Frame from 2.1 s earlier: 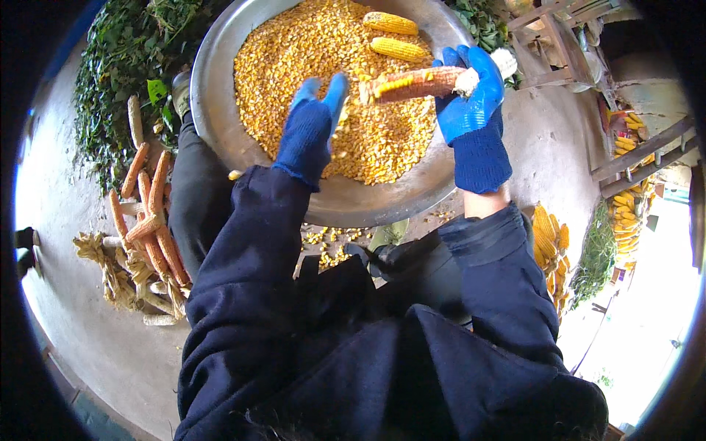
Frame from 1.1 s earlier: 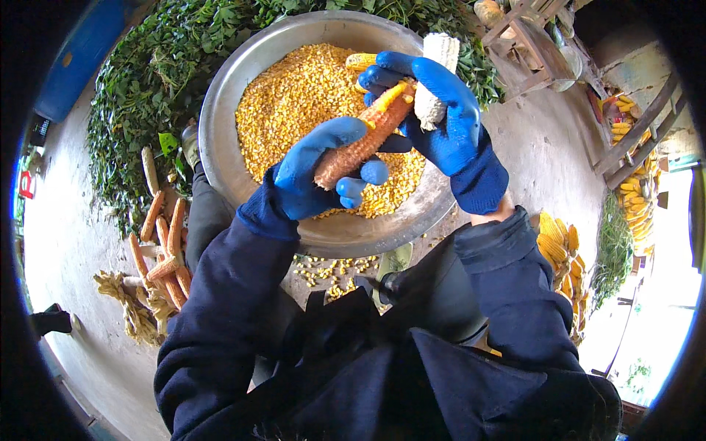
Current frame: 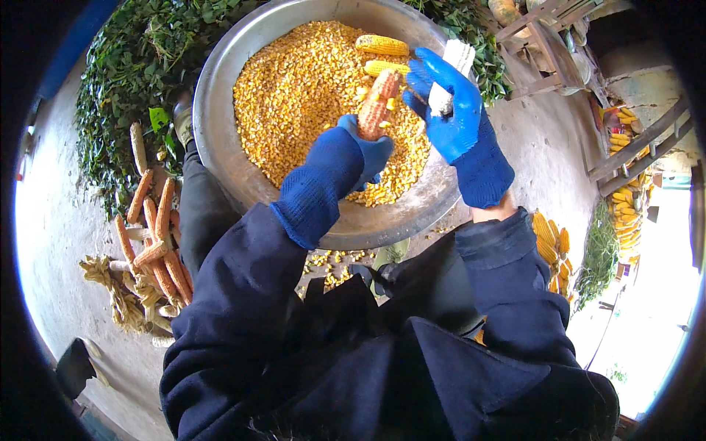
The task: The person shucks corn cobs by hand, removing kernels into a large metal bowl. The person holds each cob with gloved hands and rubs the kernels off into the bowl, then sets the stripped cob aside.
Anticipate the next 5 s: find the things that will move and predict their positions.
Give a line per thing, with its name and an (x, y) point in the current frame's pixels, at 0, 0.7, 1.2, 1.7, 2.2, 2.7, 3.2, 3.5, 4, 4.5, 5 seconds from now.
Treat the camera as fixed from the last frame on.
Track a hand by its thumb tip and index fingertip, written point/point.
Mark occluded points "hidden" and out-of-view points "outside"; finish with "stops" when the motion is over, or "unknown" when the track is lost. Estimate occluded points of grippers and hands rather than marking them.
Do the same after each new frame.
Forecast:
reddish corn cob: (377, 106) (382, 105) (399, 114) (396, 113) (398, 124) (385, 142) (387, 115) (392, 139) (385, 117) (408, 108) (396, 128)
white bare corn cob: (451, 75) (452, 79) (456, 75) (464, 78) (459, 82) (412, 97) (441, 87) (455, 89) (439, 79) (480, 84) (442, 92)
left hand: (389, 142)/(369, 138) (402, 143)/(382, 136) (421, 163)/(411, 142) (392, 149)/(374, 122) (415, 146)/(404, 132) (390, 160)/(366, 153) (393, 143)/(366, 120) (418, 159)/(413, 164) (387, 145)/(358, 140) (357, 104)/(368, 111) (404, 163)/(387, 151)
right hand: (423, 91)/(421, 57) (441, 78)/(426, 57) (445, 74)/(430, 53) (453, 79)/(432, 52) (458, 74)/(418, 53) (404, 99)/(379, 93) (436, 76)/(403, 58) (455, 77)/(407, 55) (426, 84)/(406, 56) (473, 73)/(441, 54) (437, 83)/(405, 72)

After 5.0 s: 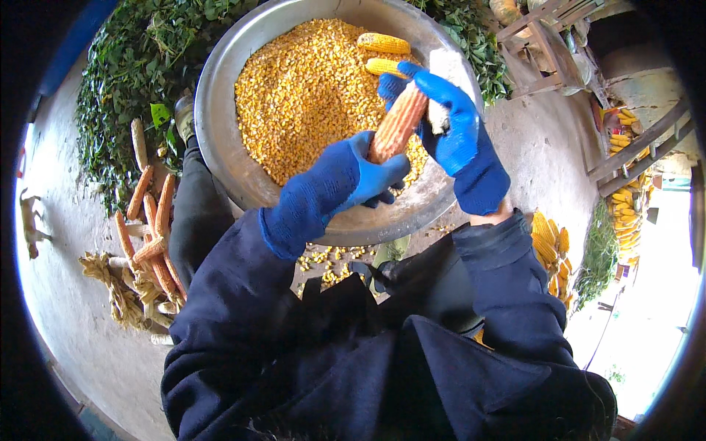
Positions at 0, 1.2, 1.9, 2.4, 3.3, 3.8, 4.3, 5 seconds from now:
reddish corn cob: (397, 126) hidden (173, 162) stops
white bare corn cob: (443, 88) (396, 74) (351, 183) (428, 97) (469, 59) (449, 63) (498, 82) (462, 97)
plump yellow ear of corn: (386, 67) (382, 71) (338, 180) (411, 98) (373, 68) (383, 114) (397, 137) (399, 144)
left hand: (406, 157)/(388, 146) (285, 194)/(284, 156) (315, 191)/(311, 157) (312, 191)/(305, 158) (390, 107)/(360, 63) (405, 122)/(399, 105) (404, 138)/(422, 131) (421, 164)/(412, 156)
right hand: (438, 80)/(407, 68) (393, 82)/(399, 63) (353, 193)/(354, 179) (408, 111)/(415, 102) (462, 57)/(431, 25) (437, 63)/(409, 34) (484, 75)/(458, 55) (466, 86)/(409, 76)

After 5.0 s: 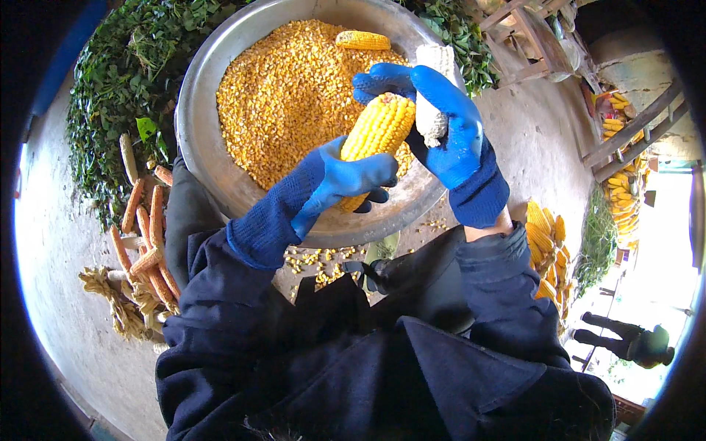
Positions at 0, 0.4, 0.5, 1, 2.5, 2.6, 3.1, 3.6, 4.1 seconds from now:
white bare corn cob: (434, 93) (408, 100) (406, 102) (432, 96) (426, 96) (422, 101) (431, 92) (416, 92) (404, 97)
left hand: (396, 164)/(390, 155) (392, 173)/(365, 163) (387, 174)/(356, 163) (396, 170)/(387, 163) (401, 156)/(402, 158) (408, 161)/(402, 160) (402, 158)/(399, 158) (401, 162)/(390, 155) (389, 167)/(369, 159)
right hand: (436, 80)/(379, 76) (413, 91)/(379, 88) (395, 82)/(369, 85) (435, 76)/(377, 79) (427, 81)/(374, 74) (419, 91)/(372, 82) (423, 80)/(384, 69) (414, 69)/(378, 67) (400, 83)/(378, 72)

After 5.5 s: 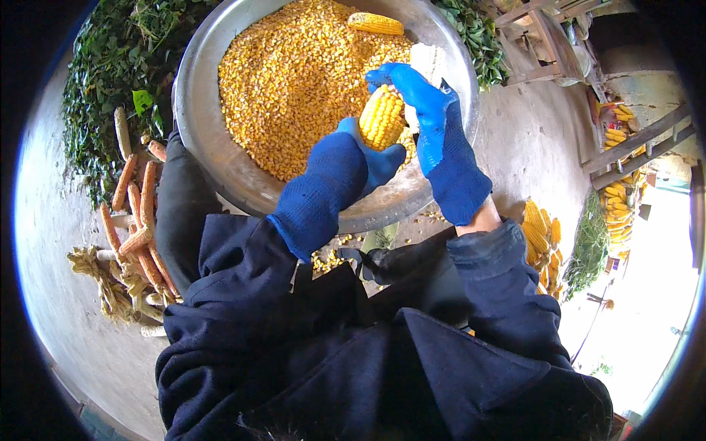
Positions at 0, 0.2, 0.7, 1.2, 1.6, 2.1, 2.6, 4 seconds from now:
white bare corn cob: (422, 83) (435, 86) (423, 85) (422, 85) (400, 88) (447, 89) (420, 80) (409, 83)
left hand: (402, 151)/(364, 140) (403, 144)/(368, 138) (397, 145)/(355, 130) (398, 143)/(358, 132) (396, 148)/(355, 136) (415, 144)/(403, 143) (409, 149)/(394, 141) (421, 148)/(410, 149)
right hand: (407, 75)/(385, 68) (415, 91)/(397, 64) (405, 80)/(387, 64) (411, 82)/(385, 71) (383, 83)/(368, 73) (445, 80)/(405, 63) (411, 76)/(389, 62) (381, 81)/(377, 70)

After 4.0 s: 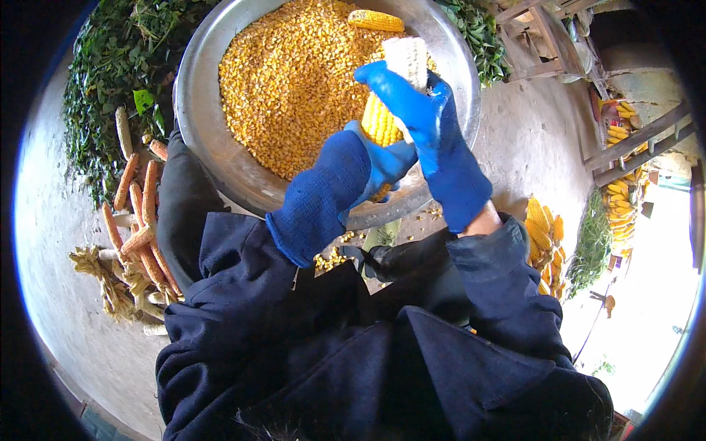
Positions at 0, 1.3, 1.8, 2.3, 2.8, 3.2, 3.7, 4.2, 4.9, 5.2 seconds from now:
white bare corn cob: (406, 77) (431, 81) (392, 66) (406, 75) (395, 72) (416, 65) (393, 43) (393, 47) (385, 58) (383, 57)
plump yellow ear of corn: (382, 130) (369, 125) (365, 140) (374, 144) (368, 146) (367, 137) (361, 133) (362, 131) (357, 133) (363, 143)
left hand: (420, 142)/(409, 144) (330, 78)/(399, 94) (342, 92)/(385, 109) (354, 92)/(393, 105) (344, 85)/(385, 104) (338, 80)/(397, 96) (331, 84)/(371, 88) (334, 79)/(359, 87) (327, 86)/(367, 97) (340, 91)/(373, 101)
right hand: (378, 75)/(374, 65) (402, 76)/(376, 49) (377, 60)/(360, 56) (374, 72)/(372, 56) (364, 77)/(361, 62) (398, 59)/(371, 42) (360, 41)/(356, 35) (352, 52)/(351, 45) (364, 54)/(348, 47) (348, 62)/(344, 59)

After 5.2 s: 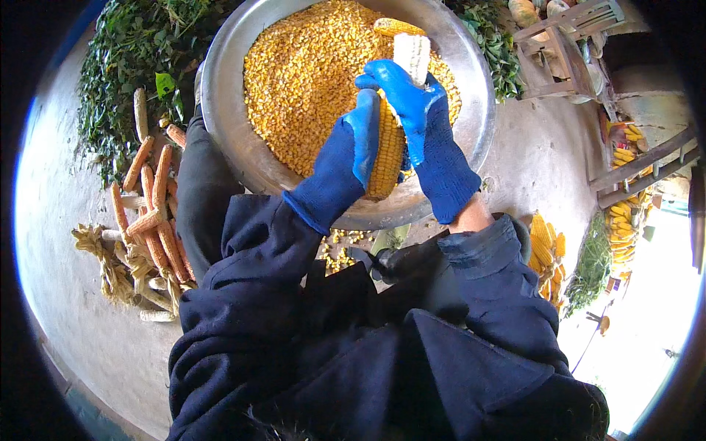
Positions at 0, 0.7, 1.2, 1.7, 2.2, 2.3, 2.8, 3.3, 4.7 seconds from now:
white bare corn cob: (410, 66) (419, 67) (421, 85) (469, 63) (412, 106) (430, 96) (510, 43) (501, 39) (473, 48)
plump yellow ear of corn: (385, 146) (385, 147) (377, 149) (378, 119) (357, 80) (372, 73) (427, 63) (426, 59) (411, 91)
left hand: (367, 95)/(396, 107) (361, 91)/(387, 96) (372, 84)/(426, 120) (350, 70)/(413, 89) (318, 48)/(351, 35) (319, 45)/(345, 34) (388, 51)/(391, 61) (380, 51)/(400, 86) (401, 77)/(409, 92)
right hand: (378, 68)/(372, 65) (380, 75)/(377, 67) (385, 103)/(374, 81) (430, 69)/(419, 50) (410, 104)/(382, 89) (420, 102)/(401, 81) (469, 43)/(477, 13) (501, 22)/outside (474, 36)/(426, 21)

